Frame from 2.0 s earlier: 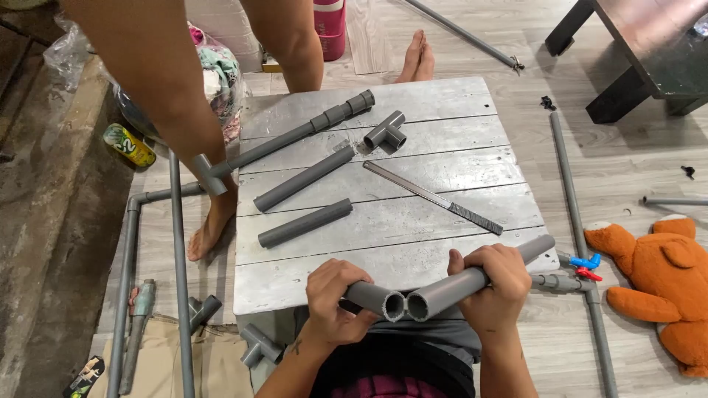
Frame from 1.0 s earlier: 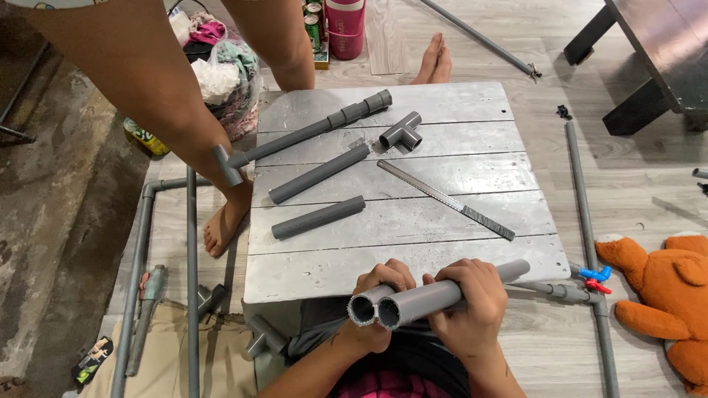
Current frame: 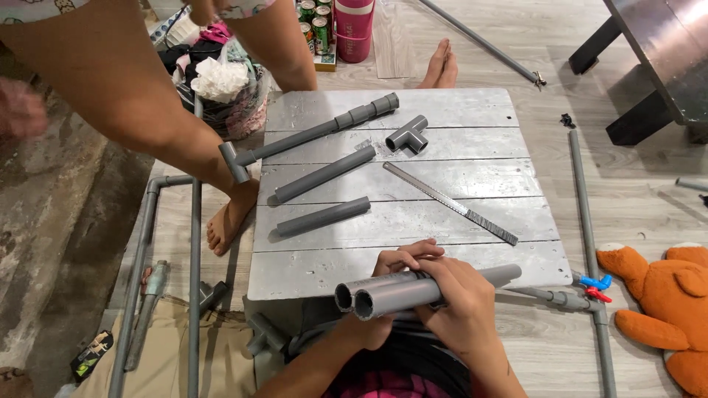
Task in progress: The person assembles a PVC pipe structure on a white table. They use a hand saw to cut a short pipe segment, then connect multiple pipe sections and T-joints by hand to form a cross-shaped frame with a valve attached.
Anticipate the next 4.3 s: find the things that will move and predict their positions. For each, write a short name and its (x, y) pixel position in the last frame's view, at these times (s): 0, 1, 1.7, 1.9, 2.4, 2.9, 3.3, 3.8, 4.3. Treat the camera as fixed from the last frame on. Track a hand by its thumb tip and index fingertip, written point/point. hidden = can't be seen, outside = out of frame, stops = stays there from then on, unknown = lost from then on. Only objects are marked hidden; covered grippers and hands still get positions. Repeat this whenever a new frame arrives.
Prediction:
long gray PVC pipe: (439, 290) (453, 285) (454, 283) (455, 282) (456, 278) stops
short gray PVC pipe: (378, 286) (400, 282) (399, 283) (400, 281) (403, 275) stops
left hand: (394, 313)/(417, 268) (312, 252)/(325, 255) (297, 230)/(299, 265) (293, 228)/(304, 214) (384, 303)/(384, 258) (374, 291)/(369, 272) (359, 290)/(353, 286) (298, 242)/(295, 240) (288, 219)/(284, 232)
right hand: (414, 297)/(415, 263) (427, 298)/(425, 263) (428, 294)/(425, 260) (431, 293)/(426, 259) (429, 291)/(430, 254) (431, 285)/(434, 252) (431, 285)/(432, 251) (430, 286)/(430, 252) (436, 287)/(434, 253)

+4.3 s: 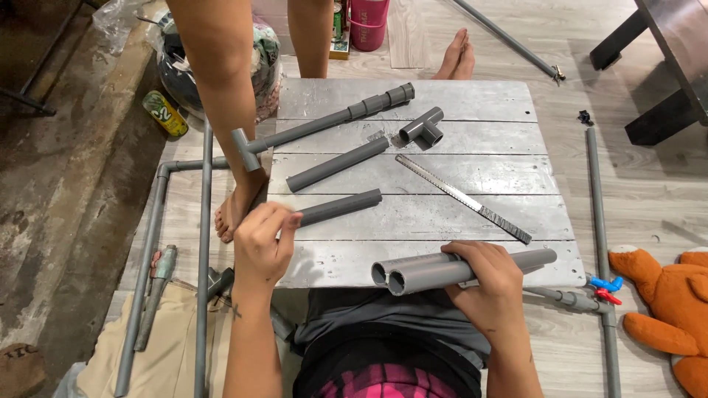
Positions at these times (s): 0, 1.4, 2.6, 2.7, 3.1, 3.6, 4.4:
left hand: (299, 210)/(295, 223) (391, 296)/(389, 284) (312, 240)/(312, 239) (276, 215)/(264, 218) (221, 217)/(210, 167) (295, 216)/(303, 223) (371, 276)/(363, 272)
right hand: (447, 281)/(446, 247) (447, 278)/(446, 248) (445, 277)/(441, 245) (440, 266)/(439, 245) (443, 267)/(440, 244) (442, 266)/(439, 243) (452, 274)/(451, 247)

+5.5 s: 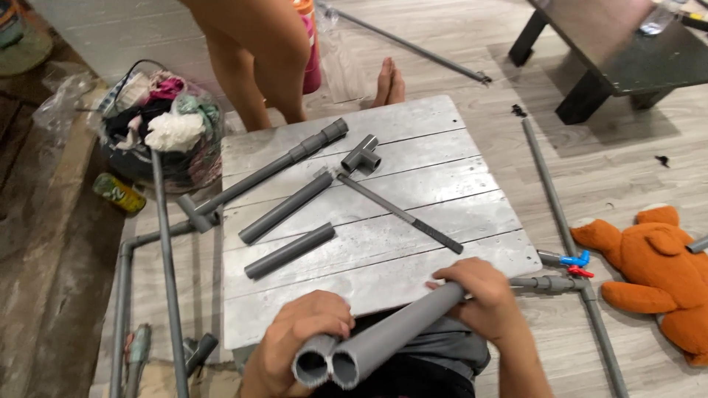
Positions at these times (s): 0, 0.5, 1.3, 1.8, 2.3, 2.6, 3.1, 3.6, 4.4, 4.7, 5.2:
long gray PVC pipe: (426, 310) (476, 285) (480, 278) (457, 304) (453, 314) (487, 295) (506, 280) (512, 272) (482, 227) stops
short gray PVC pipe: (319, 352) (293, 303) (289, 301) (316, 312) (328, 319) (328, 323) (326, 325) (358, 357) (295, 332) (308, 297) (309, 274)
left hand: (337, 355)/(342, 334) (329, 312)/(324, 288) (343, 305)/(332, 277) (353, 321)/(347, 303) (365, 333)/(355, 316) (365, 321)/(352, 325) (354, 311)/(345, 323) (373, 312)/(378, 342) (351, 299)/(330, 319) (359, 287)/(339, 279) (323, 288)/(288, 234)
right hand: (429, 292)/(435, 278) (496, 272)/(505, 266) (501, 270)/(500, 261) (474, 314)/(471, 307) (468, 319)/(468, 313) (481, 268)/(505, 290) (489, 267)/(510, 261) (490, 233)/(516, 243) (465, 231)/(470, 208) (402, 260)/(396, 245) (392, 271)/(383, 263)

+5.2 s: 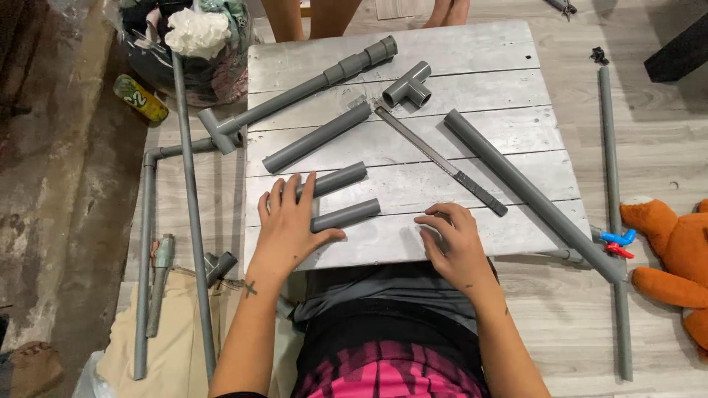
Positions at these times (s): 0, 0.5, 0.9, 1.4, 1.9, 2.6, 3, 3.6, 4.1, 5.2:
short gray PVC pipe: (332, 219) (371, 228) (381, 226) (389, 225) (387, 227) (424, 205) (404, 183) (410, 185) (397, 190) (400, 194)
short gray PVC pipe: (319, 187) (364, 213) (386, 212) (390, 209) (385, 210) (398, 192) (383, 193) (382, 183) (378, 192) (379, 188)
left hand: (345, 236)/(314, 174) (371, 244)/(369, 204) (253, 185)/(285, 175) (302, 210)/(320, 208) outside (374, 223)/(379, 198) (393, 198)/(393, 179) (391, 196)/(391, 174) (385, 213)/(377, 171) (388, 201)/(391, 177)
right hand: (422, 229)/(414, 220) (386, 237)/(380, 208) (398, 237)/(395, 200) (405, 239)/(406, 197) (400, 245)/(398, 207) (409, 228)/(407, 215) (386, 213)/(384, 194) (391, 211)/(389, 178) (394, 221)/(395, 181) (392, 222)/(398, 190)

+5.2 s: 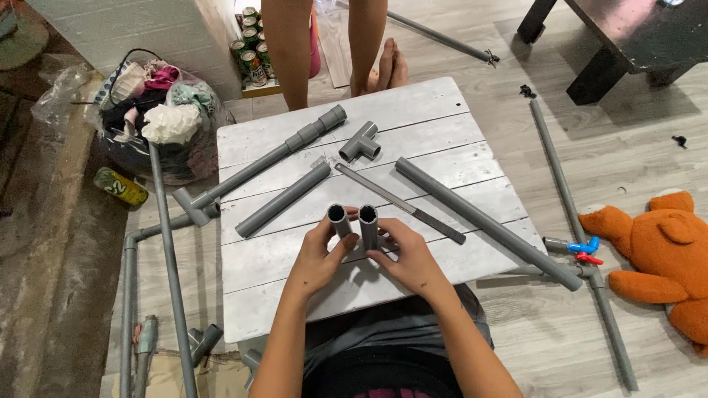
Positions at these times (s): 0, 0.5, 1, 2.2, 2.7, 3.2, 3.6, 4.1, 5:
short gray PVC pipe: (370, 229) (365, 221) (375, 234) (370, 228) (346, 218) (330, 237) (331, 240) (328, 245) (327, 244)
short gray PVC pipe: (342, 226) (349, 229) (354, 236) (353, 231) (337, 218) (315, 225) (313, 226) (304, 227) (304, 227)
hacksaw blade with taped handle: (400, 203) (400, 203) (400, 203) (400, 203) (398, 194) (396, 198) (395, 206) (383, 235) (382, 240)
left hand: (358, 236)/(358, 214) (362, 235)/(359, 219) (369, 246)/(368, 228) (369, 246)/(360, 245) (327, 251)/(330, 221) (308, 240)/(311, 217) (355, 247)/(360, 224) (347, 247)/(352, 229) (349, 242)/(350, 221)
right hand: (366, 255)/(367, 225) (361, 257)/(368, 255) (367, 252)/(364, 237) (419, 224)/(420, 209) (438, 225)/(436, 203) (437, 228)/(433, 208) (432, 242)/(420, 220) (413, 294)/(407, 265) (399, 311)/(395, 271)

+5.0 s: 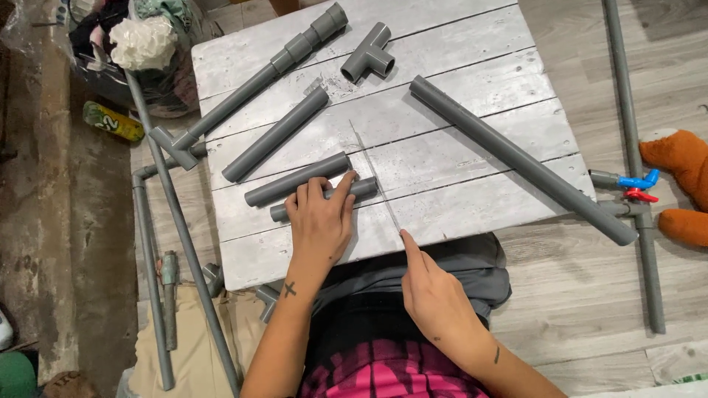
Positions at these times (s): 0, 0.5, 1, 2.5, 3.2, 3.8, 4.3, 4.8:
short gray PVC pipe: (324, 200) (323, 199) (323, 199) (325, 199) (324, 205) (326, 220) stops
left hand: (350, 196)/(351, 171) (350, 194)/(350, 170) (350, 193)/(351, 171) (352, 194)/(351, 175) (353, 200)/(352, 182) (355, 214)/(351, 195) stops
right hand: (408, 275)/(405, 230) (407, 277)/(402, 232) (406, 280)/(402, 233) (409, 272)/(405, 228) (414, 281)/(412, 240) (412, 262)/(411, 251) stops

